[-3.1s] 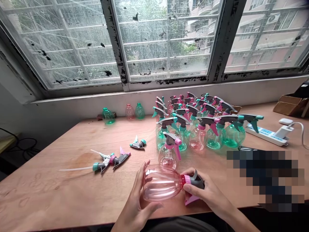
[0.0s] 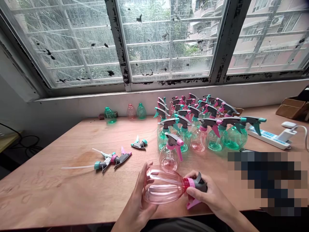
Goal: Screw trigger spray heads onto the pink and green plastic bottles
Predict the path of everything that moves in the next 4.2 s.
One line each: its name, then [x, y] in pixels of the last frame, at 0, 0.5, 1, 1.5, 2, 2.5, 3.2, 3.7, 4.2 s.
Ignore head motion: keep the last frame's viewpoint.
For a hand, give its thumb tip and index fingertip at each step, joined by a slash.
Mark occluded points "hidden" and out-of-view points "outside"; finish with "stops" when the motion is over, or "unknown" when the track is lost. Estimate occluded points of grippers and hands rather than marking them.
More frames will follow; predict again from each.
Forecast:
left hand: [158, 199]/[145, 165] [160, 198]/[143, 162] [158, 196]/[144, 163] [157, 195]/[144, 163] [158, 199]/[145, 164] [159, 198]/[145, 164] [160, 202]/[144, 163] [162, 204]/[147, 164] [160, 200]/[144, 163]
right hand: [186, 189]/[186, 184] [185, 191]/[185, 185] [185, 189]/[185, 185] [185, 190]/[185, 185] [186, 188]/[186, 183] [186, 189]/[185, 184] [184, 193]/[185, 187] stops

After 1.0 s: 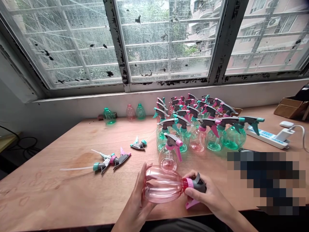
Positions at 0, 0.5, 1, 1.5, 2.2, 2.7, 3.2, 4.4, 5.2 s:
left hand: [157, 197]/[143, 164] [156, 196]/[143, 164] [157, 200]/[144, 165] [158, 200]/[144, 165] [160, 203]/[143, 164] [161, 205]/[147, 165] [159, 201]/[143, 164] stops

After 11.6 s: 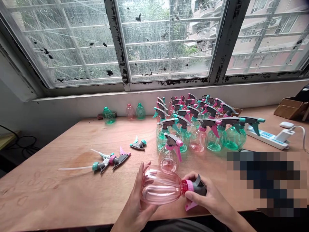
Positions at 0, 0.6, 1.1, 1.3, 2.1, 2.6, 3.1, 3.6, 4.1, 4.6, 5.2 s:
left hand: [158, 200]/[142, 164] [161, 206]/[144, 165] [160, 206]/[143, 164] [160, 206]/[145, 164] [160, 203]/[143, 165] [159, 202]/[144, 165] [160, 205]/[142, 164] [159, 202]/[145, 165] [160, 200]/[145, 163] [157, 198]/[145, 164] [161, 207]/[145, 165]

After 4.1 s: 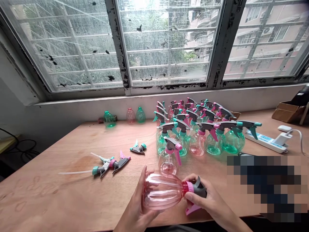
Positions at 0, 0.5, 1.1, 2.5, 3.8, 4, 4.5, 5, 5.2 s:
left hand: [160, 204]/[145, 167] [157, 202]/[145, 168] [161, 212]/[145, 169] [160, 217]/[145, 169] [160, 207]/[145, 169] [158, 208]/[143, 168] [160, 212]/[146, 170] [157, 205]/[145, 170] [156, 204]/[144, 169]

